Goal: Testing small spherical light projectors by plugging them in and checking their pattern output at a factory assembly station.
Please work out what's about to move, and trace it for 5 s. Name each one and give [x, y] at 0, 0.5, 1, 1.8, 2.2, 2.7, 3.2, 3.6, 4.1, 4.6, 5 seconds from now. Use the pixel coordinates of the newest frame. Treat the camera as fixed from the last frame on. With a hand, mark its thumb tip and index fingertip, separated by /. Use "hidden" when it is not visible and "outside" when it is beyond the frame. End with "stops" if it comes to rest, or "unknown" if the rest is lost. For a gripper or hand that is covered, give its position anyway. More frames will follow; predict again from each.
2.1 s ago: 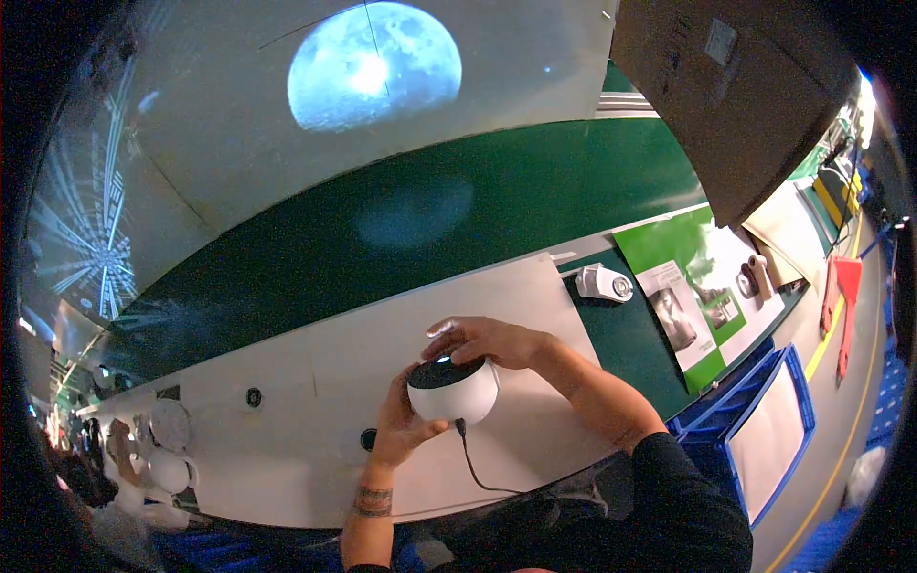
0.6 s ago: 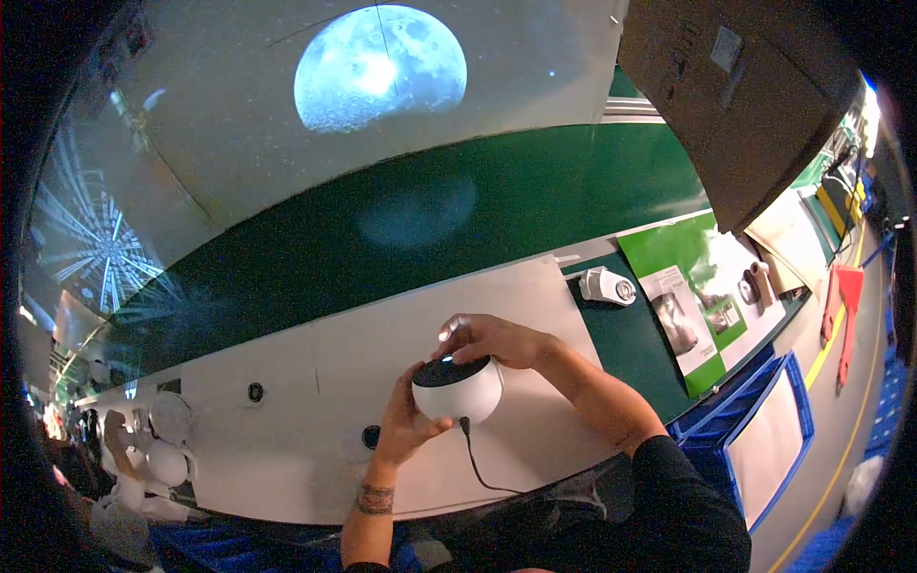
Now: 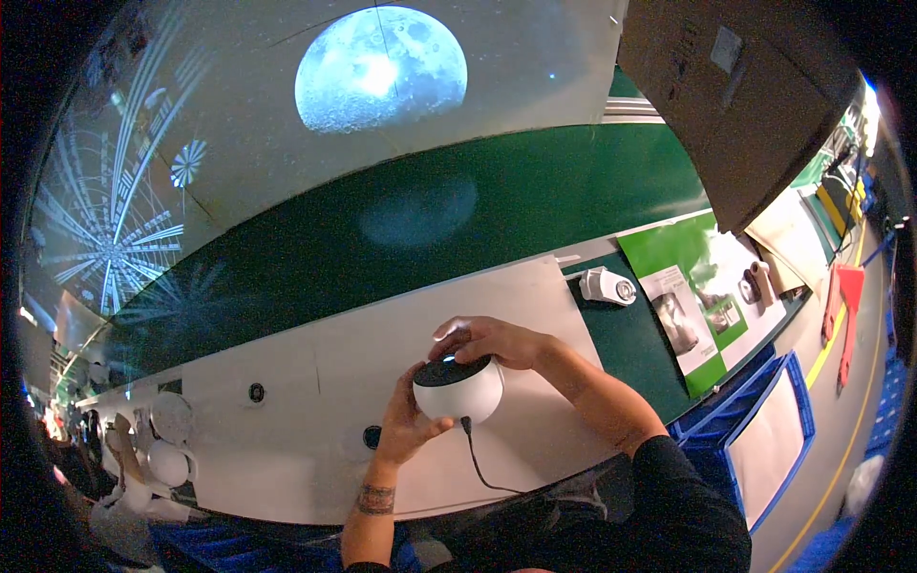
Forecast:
white spherical projector with dark top: [458, 388] [458, 388] [457, 391] [456, 398] [460, 395] [460, 391] [455, 388] [435, 392] [413, 419] [399, 428] [401, 408]
black power cable: [480, 476] [480, 476] [480, 476] [480, 476] [480, 476] [480, 476] [480, 476] [480, 476] [480, 476] [480, 476] [431, 490]
left hand: [453, 421]/[424, 364] [453, 421]/[424, 364] [451, 419]/[423, 363] [437, 408]/[422, 366] [436, 410]/[426, 364] [459, 421]/[426, 372] [446, 417]/[419, 365] [459, 408]/[430, 354] [463, 407]/[432, 356] [474, 419]/[421, 352] [477, 422]/[424, 354]
right hand: [456, 362]/[436, 341] [453, 356]/[434, 339] [476, 367]/[455, 348] [487, 386]/[475, 360] [487, 400]/[481, 360] [487, 372]/[462, 352] [486, 381]/[467, 348] [501, 371]/[476, 339] [507, 364]/[484, 334] [496, 403]/[480, 383] [476, 408]/[468, 405]

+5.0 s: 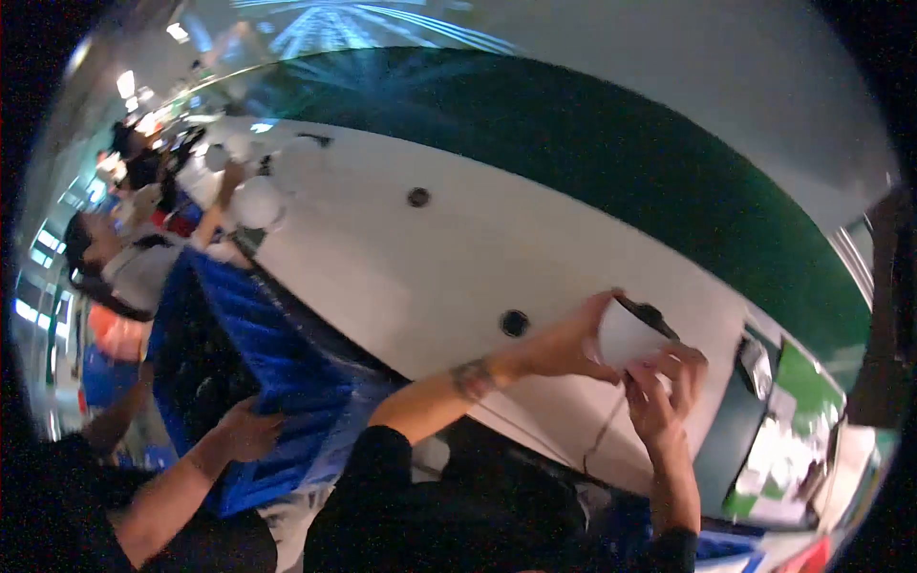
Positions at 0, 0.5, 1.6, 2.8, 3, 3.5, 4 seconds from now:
white spherical projector with dark top: [633, 334] [656, 333] [571, 136] stops
white spherical projector with dark top: [298, 165] [298, 165] [303, 153] [652, 361] stops
black power cable: [602, 430] [590, 470] [557, 431] [695, 449] [680, 439] [650, 434] [647, 437]
left hand: [616, 386]/[619, 292] [619, 382]/[627, 287] [321, 160]/[275, 135] [619, 394]/[663, 315] [622, 397]/[667, 322] [624, 401]/[665, 324] [620, 402]/[663, 330]
right hand: [632, 375]/[638, 369] [591, 439]/[599, 438] [576, 399]/[571, 387] [665, 402]/[682, 391] [656, 390]/[670, 376] [650, 390]/[658, 375] [645, 393]/[650, 378]

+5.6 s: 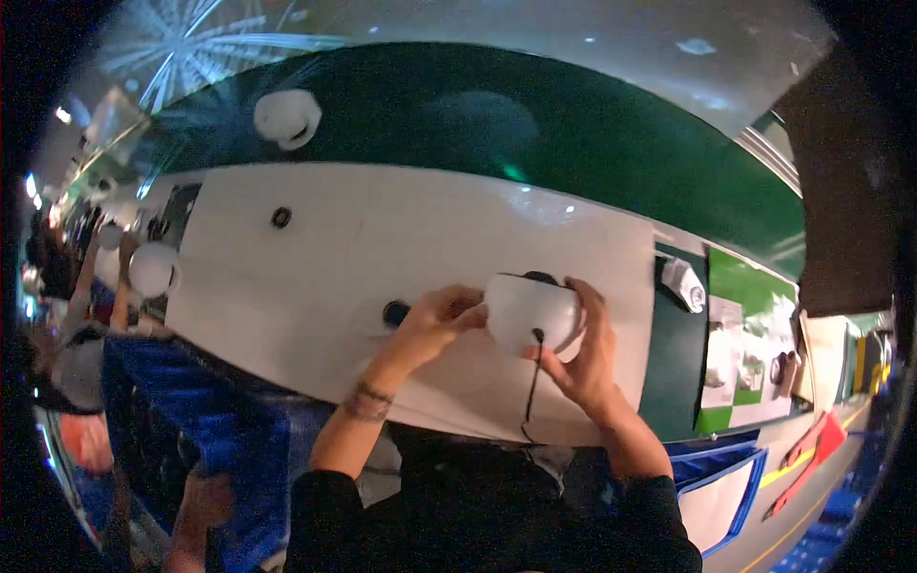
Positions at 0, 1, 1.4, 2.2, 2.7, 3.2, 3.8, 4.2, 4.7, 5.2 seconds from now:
white spherical projector with dark top: [533, 314] [539, 311] [529, 309] [535, 304] [526, 308] [523, 300] [526, 169] [529, 182] [523, 290] [517, 139]
white slide tray with dark disc: [473, 311] [429, 265] stops
left hand: [486, 316]/[483, 306] [387, 260]/[392, 230] [502, 359]/[501, 268] [531, 354]/[501, 266] [540, 351]/[511, 266] [525, 344]/[497, 267] [523, 167]/[502, 158] [499, 158]/[515, 171] [502, 310]/[494, 261] [486, 125]/[498, 122]
right hand: [523, 354]/[579, 281] [527, 360]/[578, 306] [527, 357]/[569, 310] [547, 359]/[574, 289] [533, 283]/[539, 250] [551, 271]/[536, 238] [580, 241]/[567, 207] [587, 242]/[582, 207] [578, 311]/[588, 244] [575, 295]/[585, 246]

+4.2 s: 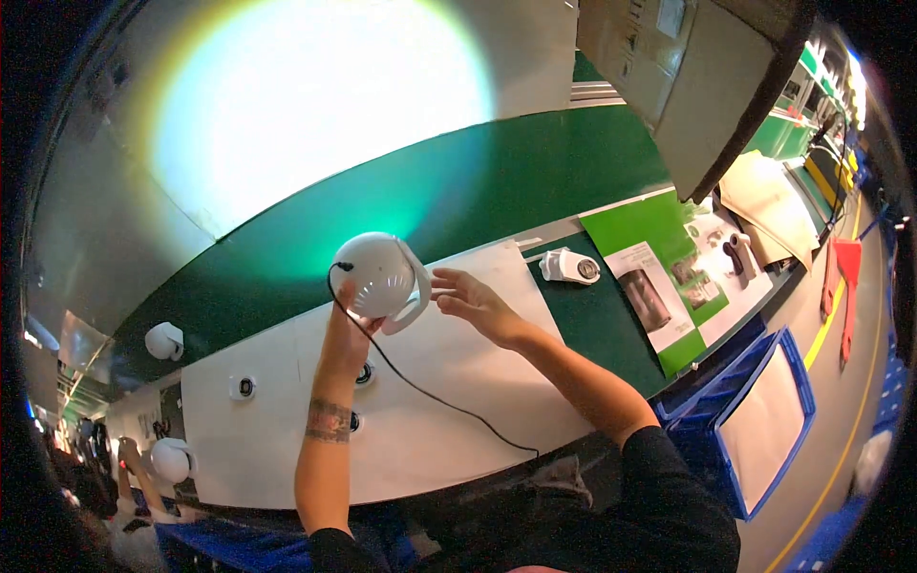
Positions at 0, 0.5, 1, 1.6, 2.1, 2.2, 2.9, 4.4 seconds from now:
white spherical projector with dark top: [380, 279] [423, 358] [362, 250] [372, 203] [379, 221] [374, 229] [417, 324] [456, 351]
left hand: [343, 279]/[371, 276] [404, 382]/[398, 347] [331, 256]/[346, 244] [353, 202]/[352, 198] [372, 227]/[346, 203] [351, 228]/[355, 223] [377, 328]/[392, 330] [467, 380]/[418, 357]
right hand: [438, 297]/[434, 270] [458, 352]/[449, 297] [461, 339]/[455, 297] [454, 352]/[450, 312] [455, 354]/[449, 317] [458, 344]/[454, 308] [459, 353]/[464, 302] [474, 398]/[468, 301]

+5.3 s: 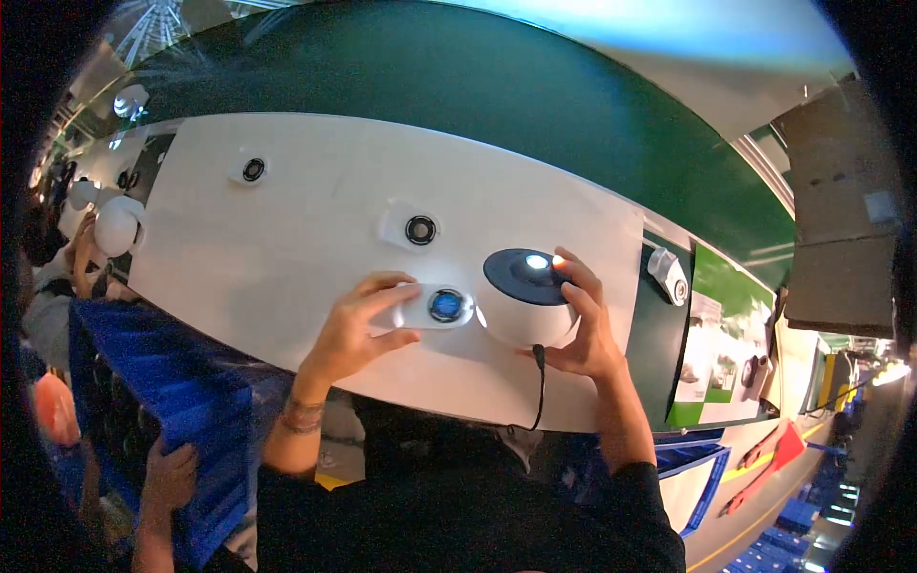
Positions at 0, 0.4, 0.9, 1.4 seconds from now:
white spherical projector with dark top: [527, 297] [523, 293] [534, 290] [552, 283]
white slide tray with blue disc: [436, 307] [454, 296] [436, 288] [446, 293]
left hand: [419, 335]/[415, 291] [469, 324]/[455, 268] [427, 310]/[416, 255] [428, 304]/[425, 275]
right hand: [522, 346]/[563, 282] [518, 347]/[558, 284] [529, 343]/[568, 280] [539, 336]/[598, 262]

